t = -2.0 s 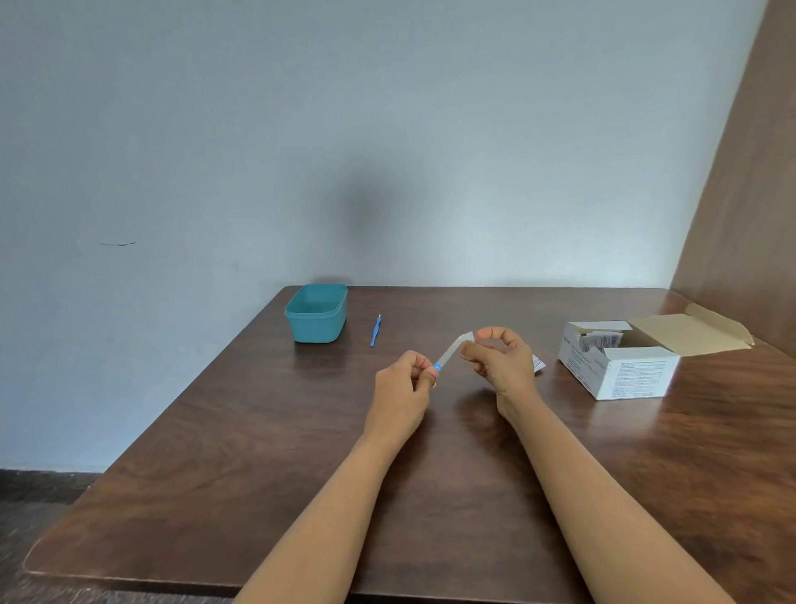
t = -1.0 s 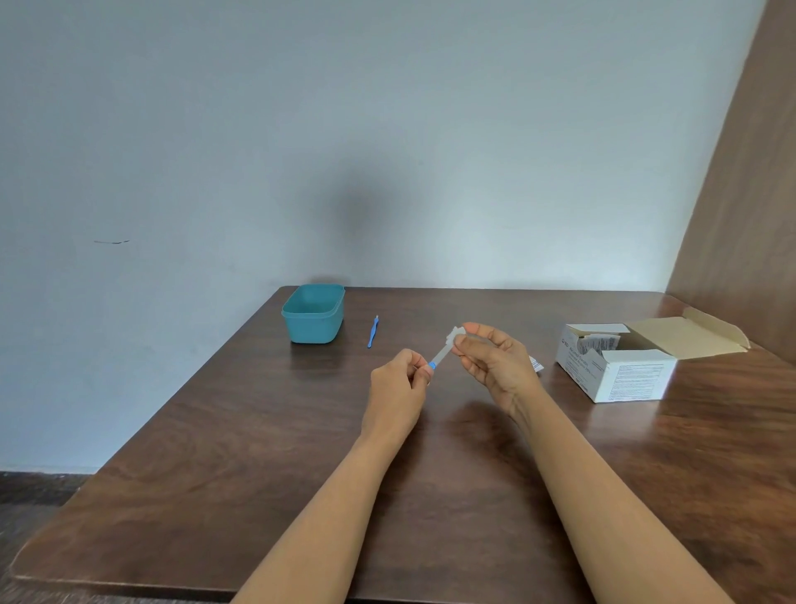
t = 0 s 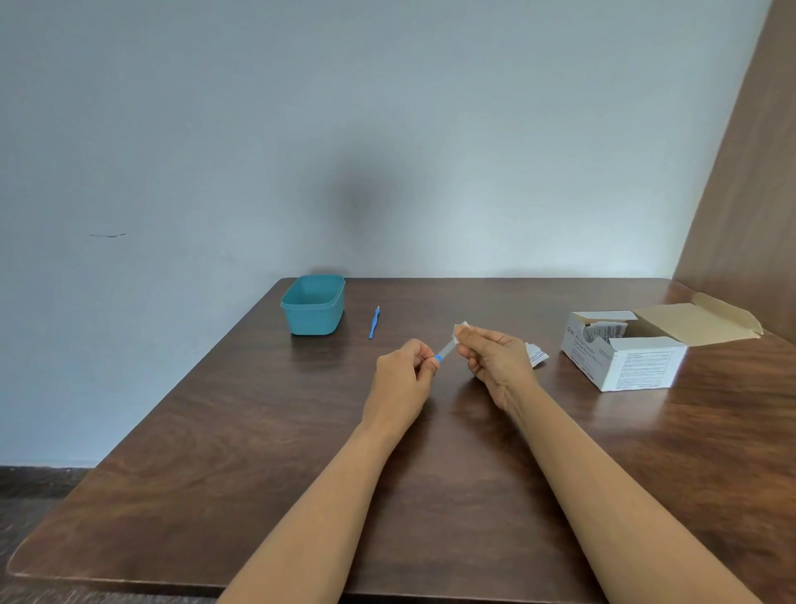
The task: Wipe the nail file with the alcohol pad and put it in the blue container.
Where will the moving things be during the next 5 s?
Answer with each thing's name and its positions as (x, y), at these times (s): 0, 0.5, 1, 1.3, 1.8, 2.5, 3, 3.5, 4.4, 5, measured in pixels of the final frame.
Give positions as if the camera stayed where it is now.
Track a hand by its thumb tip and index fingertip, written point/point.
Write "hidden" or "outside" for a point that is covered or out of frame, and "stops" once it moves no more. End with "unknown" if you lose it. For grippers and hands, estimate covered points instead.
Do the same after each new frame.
metal nail file with blue handle: (444, 352) (444, 352) (445, 352) (441, 337) (444, 341) (443, 341) (446, 348) (449, 348) (434, 336) (441, 345)
small white alcohol pad: (460, 330) (456, 328) (451, 329) (435, 342) (442, 335) (439, 335) (446, 337) (457, 328) (429, 341) (440, 334)
left hand: (435, 354)/(434, 361) (438, 356)/(436, 364) (438, 358)/(439, 366) (434, 355)/(435, 361) (439, 355)/(438, 361) (443, 350)/(450, 358) (447, 352)/(456, 361) (450, 353)/(453, 363) (433, 348)/(431, 357) (439, 354)/(436, 362)
right hand: (454, 327)/(455, 330) (453, 330)/(454, 328) (453, 332)/(452, 331) (431, 340)/(432, 347) (439, 331)/(436, 342) (443, 337)/(435, 342) (446, 335)/(439, 343) (456, 321)/(448, 333) (432, 343)/(428, 342) (440, 332)/(438, 336)

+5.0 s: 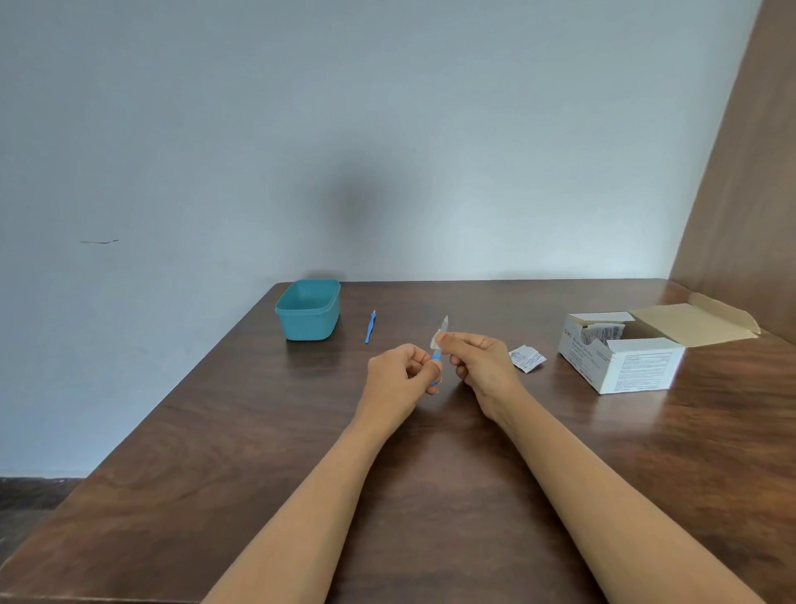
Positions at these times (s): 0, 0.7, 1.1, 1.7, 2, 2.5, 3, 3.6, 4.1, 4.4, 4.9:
metal nail file with blue handle: (438, 350) (433, 347) (427, 364) (409, 349) (411, 352) (410, 351) (413, 353) (406, 349) (403, 347) (414, 351) (404, 343)
small white alcohol pad: (437, 339) (429, 346) (422, 358) (417, 374) (415, 369) (415, 367) (414, 365) (414, 374) (413, 372) (414, 359) (414, 374)
left hand: (436, 359)/(433, 367) (437, 358)/(429, 366) (419, 332)/(435, 337) (405, 329)/(415, 327) (406, 328)/(413, 326) (405, 326)/(411, 322) (412, 329)/(418, 327) (401, 323)/(406, 322) (396, 321)/(402, 319) (410, 327)/(418, 326) (394, 319)/(401, 316)
right hand: (436, 337)/(434, 340) (426, 341)/(427, 348) (420, 356)/(419, 362) (415, 371)/(413, 375) (412, 364)/(409, 371) (408, 362)/(410, 375) (411, 366)/(427, 357) (409, 373)/(434, 357) (409, 370)/(434, 354) (417, 353)/(425, 358) (411, 368)/(426, 365)

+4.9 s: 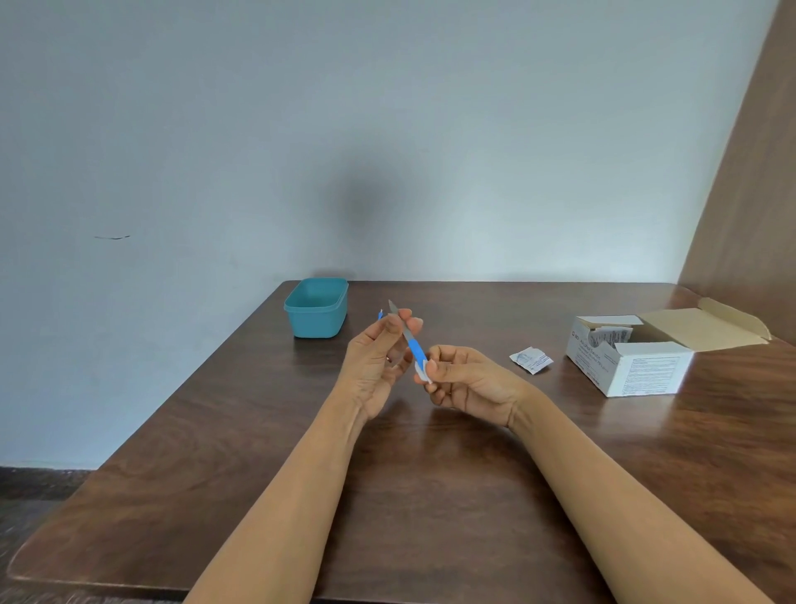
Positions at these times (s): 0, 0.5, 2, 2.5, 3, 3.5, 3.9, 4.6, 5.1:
metal nail file with blue handle: (412, 341) (416, 351) (399, 344) (399, 346) (415, 352) (442, 327) (445, 328) (450, 347) (452, 350)
small white alcohol pad: (422, 372) (412, 357) (406, 368) (406, 368) (412, 358) (435, 334) (438, 334) (458, 321) (465, 319)
left hand: (402, 317)/(409, 315) (419, 326)/(419, 326) (400, 326)/(397, 324) (401, 328)/(399, 326) (420, 332)/(417, 333) (427, 332)/(443, 349) (439, 338)/(447, 352) (445, 348)/(453, 363) (445, 352)/(453, 367)
right hand: (419, 366)/(434, 363) (415, 360)/(434, 353) (407, 366)/(433, 359) (407, 364)/(436, 357) (411, 356)/(445, 353) (435, 332)/(474, 330) (440, 325)/(474, 325) (462, 312)/(493, 323) (469, 309)/(498, 328)

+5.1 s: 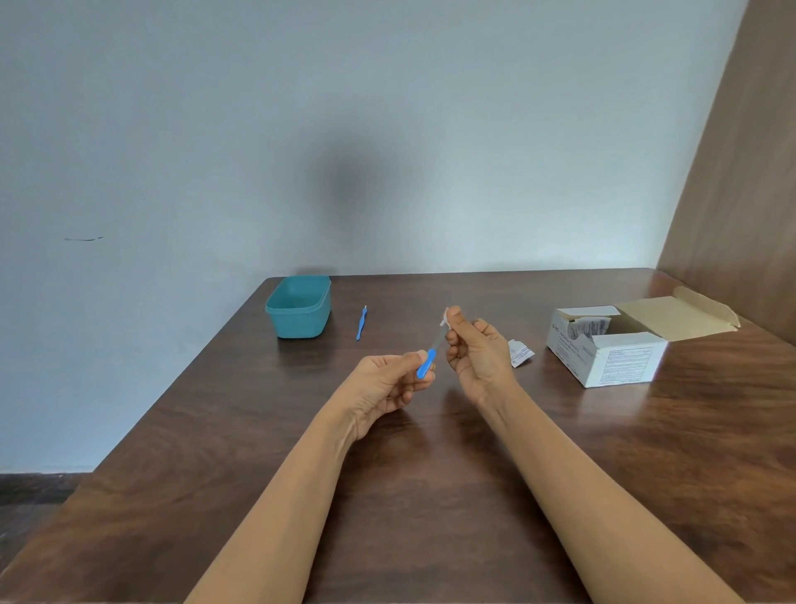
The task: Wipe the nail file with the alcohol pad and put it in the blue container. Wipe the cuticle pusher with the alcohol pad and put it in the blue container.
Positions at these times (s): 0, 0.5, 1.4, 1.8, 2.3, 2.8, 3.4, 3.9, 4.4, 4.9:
metal nail file with blue handle: (433, 350) (409, 350) hidden hidden hidden hidden hidden hidden hidden hidden
small white alcohol pad: (445, 318) (443, 327) (394, 326) (393, 325) (402, 316) (417, 309) (430, 325) (427, 326) (421, 328) (424, 322)
slim blue cuticle pusher: (362, 323) (362, 323) (362, 323) (362, 323) (369, 324) (376, 325) (395, 357) (390, 346) (397, 348) (403, 351)
left hand: (426, 352)/(434, 366) (407, 347)/(410, 361) (289, 297)/(288, 288) (290, 296)/(292, 293) (367, 314)/(354, 316) (366, 330)/(354, 336) (378, 362)/(378, 367) (377, 354)/(382, 355) (382, 355)/(387, 355) (394, 358)/(397, 363)
right hand: (450, 308)/(479, 326) (447, 317)/(465, 334) (394, 316)/(409, 324) (394, 313)/(407, 323) (403, 306)/(417, 315) (418, 303)/(434, 314) (430, 332)/(441, 322) (435, 325)/(432, 323) (429, 332)/(422, 321) (423, 326)/(427, 316)

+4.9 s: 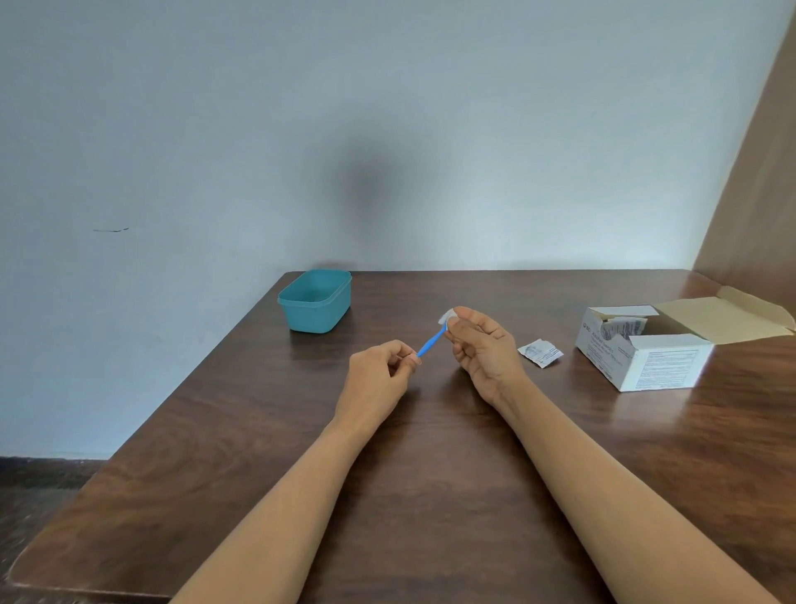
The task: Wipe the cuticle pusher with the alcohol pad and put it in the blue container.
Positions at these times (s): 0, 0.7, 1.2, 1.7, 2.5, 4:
right hand: (447, 322)/(451, 312) (452, 317)/(473, 319) stops

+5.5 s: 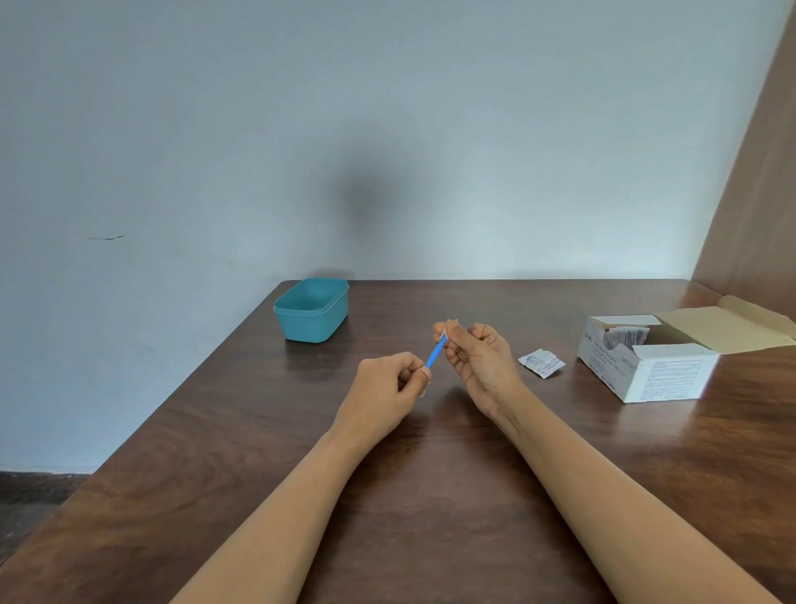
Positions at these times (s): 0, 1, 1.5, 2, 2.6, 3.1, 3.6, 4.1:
small white alcohol pad: (446, 331) (449, 334) (450, 336) (446, 331) (441, 331) (432, 337) (424, 341) (414, 350)
left hand: (427, 367)/(429, 378) (430, 368)/(431, 379) (431, 370)/(432, 379) (429, 373)/(428, 382) (430, 376)/(427, 388) (430, 374)/(424, 389) (431, 370)/(425, 383) (394, 331)/(409, 337)
right hand: (449, 320)/(477, 334) (449, 323)/(489, 334) (452, 327)/(490, 335) (448, 324)/(480, 337) (443, 323)/(474, 336) (430, 331)/(464, 339) (421, 340)/(457, 342) (413, 350)/(450, 339)

